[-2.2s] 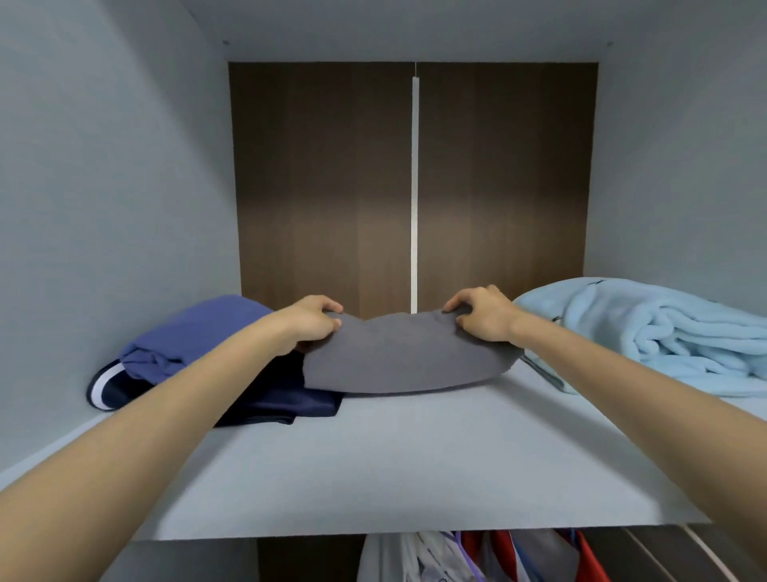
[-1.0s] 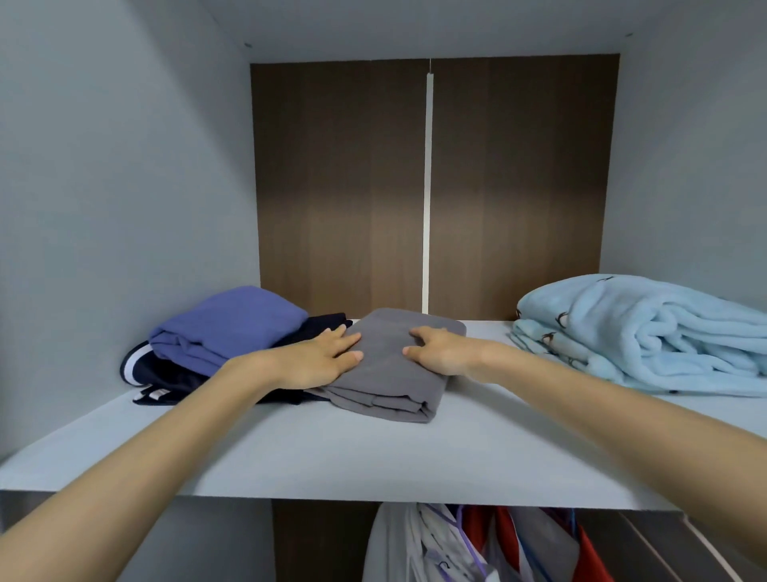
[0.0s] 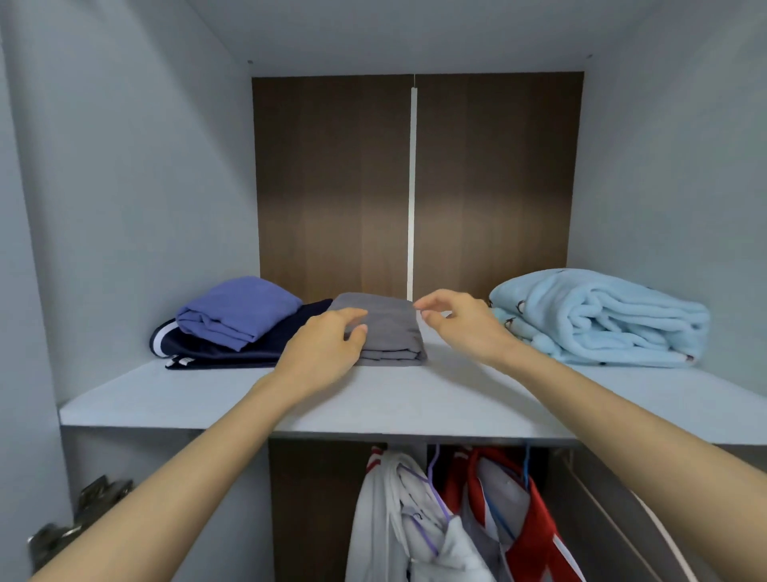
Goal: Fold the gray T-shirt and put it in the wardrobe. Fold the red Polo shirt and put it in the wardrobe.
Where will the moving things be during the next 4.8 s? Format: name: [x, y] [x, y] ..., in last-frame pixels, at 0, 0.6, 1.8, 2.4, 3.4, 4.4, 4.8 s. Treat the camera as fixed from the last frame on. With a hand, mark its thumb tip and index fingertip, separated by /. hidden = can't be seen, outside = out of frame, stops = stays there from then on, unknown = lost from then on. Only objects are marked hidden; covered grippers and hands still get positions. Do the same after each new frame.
left hand: [364, 325]/[367, 306] [420, 453]/[438, 411] unknown
right hand: [424, 310]/[411, 306] [544, 475]/[522, 456] unknown

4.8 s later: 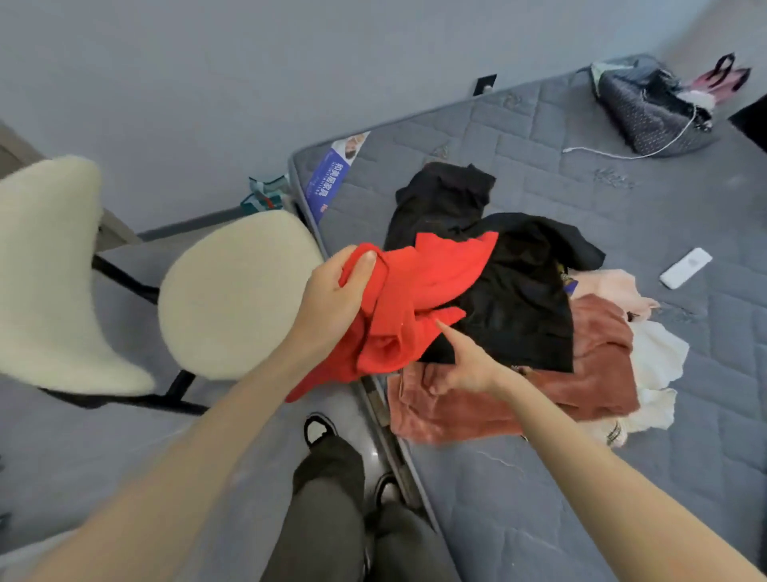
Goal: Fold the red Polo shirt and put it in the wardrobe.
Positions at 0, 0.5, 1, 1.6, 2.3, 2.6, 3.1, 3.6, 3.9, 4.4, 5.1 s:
red polo shirt: [395, 306] [215, 360] [191, 431] [220, 337] [241, 270] [249, 276] [253, 283] [258, 293] [261, 294] [264, 295] [266, 284]
left hand: [370, 253]/[380, 263] outside/[7, 292] outside [103, 280]/[121, 277] [144, 219]/[155, 219] [171, 216]/[178, 221] [185, 261]/[192, 240] [192, 258]/[193, 255] [175, 266]/[180, 252] [286, 260]/[290, 247] [340, 266]/[337, 256]
right hand: [437, 385]/[443, 316] [291, 352]/[279, 347] [249, 345]/[280, 402] [275, 257]/[283, 259] [260, 189]/[269, 203] [264, 186]/[276, 200] [248, 235]/[250, 237] [235, 286]/[241, 278] [248, 269]/[243, 267] [334, 248]/[347, 249] [376, 238]/[377, 236]

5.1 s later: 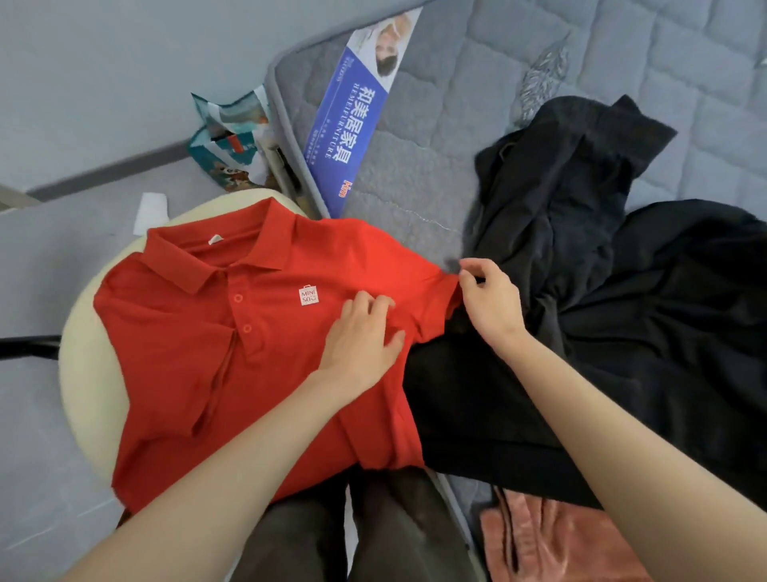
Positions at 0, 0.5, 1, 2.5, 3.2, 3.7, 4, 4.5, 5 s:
red polo shirt: [264, 354] [273, 353] [267, 351] [249, 360] [229, 361] [242, 361] [248, 375] [184, 331] [223, 375]
left hand: [401, 328]/[391, 301] [466, 323]/[415, 304] [409, 319]/[401, 300] [169, 330]/[171, 305] [94, 302]/[88, 306] [175, 322]/[127, 241] [175, 317]/[142, 297] [32, 208]/[38, 201] [108, 403]/[181, 360]
right hand: [466, 271]/[462, 259] [431, 268]/[443, 276] [420, 240]/[434, 243] [287, 290]/[277, 273] [179, 309]/[188, 307] [299, 277]/[294, 210] [291, 276]/[301, 248] [254, 147]/[238, 133] [319, 334]/[249, 319]

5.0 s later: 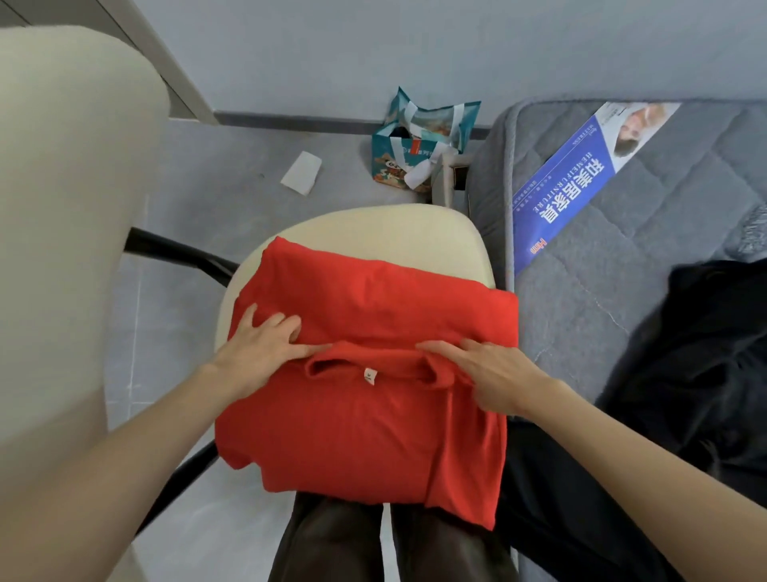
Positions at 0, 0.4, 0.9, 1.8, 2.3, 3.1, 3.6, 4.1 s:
red polo shirt: [372, 372] [370, 377] [367, 376] [371, 306] [372, 313] [371, 313] [367, 307] [371, 304]
left hand: [265, 349]/[334, 338] [317, 331]/[338, 331] [302, 266]/[320, 244] [262, 332]/[321, 301] [332, 321]/[358, 273] [283, 300]/[230, 299] [255, 288]/[241, 293] [274, 327]/[233, 316]
right hand: [473, 376]/[417, 334] [455, 357]/[425, 349] [450, 326]/[458, 295] [493, 385]/[465, 351] [439, 349]/[431, 307] [464, 302]/[517, 302] [491, 283]/[498, 290] [486, 315]/[497, 327]

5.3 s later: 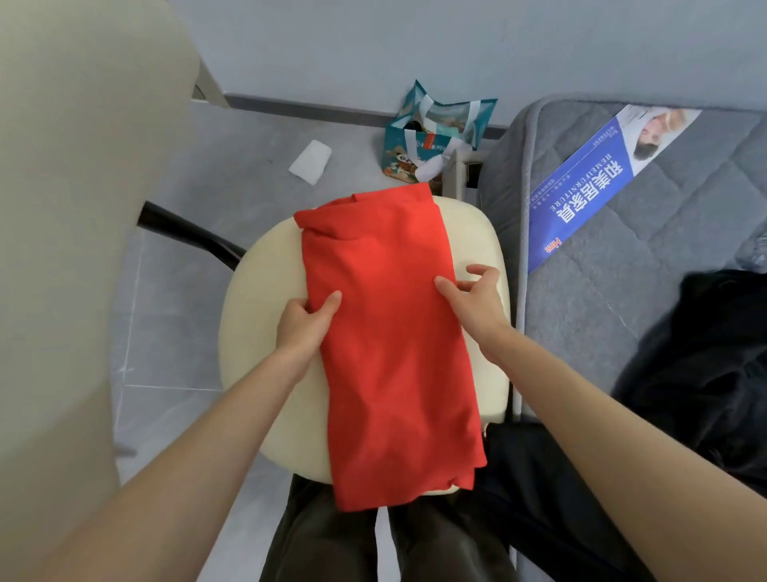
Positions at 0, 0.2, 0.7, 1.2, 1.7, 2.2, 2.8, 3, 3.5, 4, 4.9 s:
red polo shirt: [393, 348] [391, 346] [390, 302] [420, 180] [405, 309] [400, 277] [396, 299] [396, 301] [396, 302] [411, 332] hidden
left hand: [338, 293]/[325, 306] [343, 279]/[334, 287] [345, 299]/[330, 220] [316, 234]/[324, 223] [350, 333]/[339, 317] [337, 249]/[328, 259] [387, 289]/[370, 254] [386, 290]/[370, 255] [367, 279]/[309, 267] [345, 299]/[322, 290] unknown
right hand: [436, 276]/[463, 267] [420, 266]/[432, 281] [447, 291]/[444, 195] [511, 228]/[514, 203] [466, 338]/[486, 302] [458, 258]/[469, 238] [411, 282]/[409, 241] [409, 283]/[408, 242] [428, 269]/[470, 237] [469, 287]/[501, 254] unknown

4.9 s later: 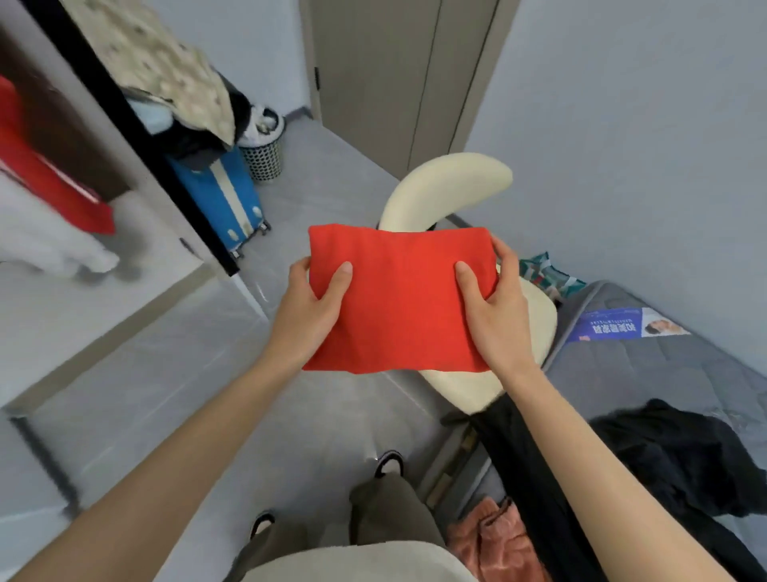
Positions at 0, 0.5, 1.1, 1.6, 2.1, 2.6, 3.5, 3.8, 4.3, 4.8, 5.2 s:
red polo shirt: [401, 299] outside hidden hidden hidden hidden hidden hidden hidden hidden hidden
left hand: [345, 260]/[322, 253] outside unknown
right hand: [464, 260]/[487, 233] outside unknown

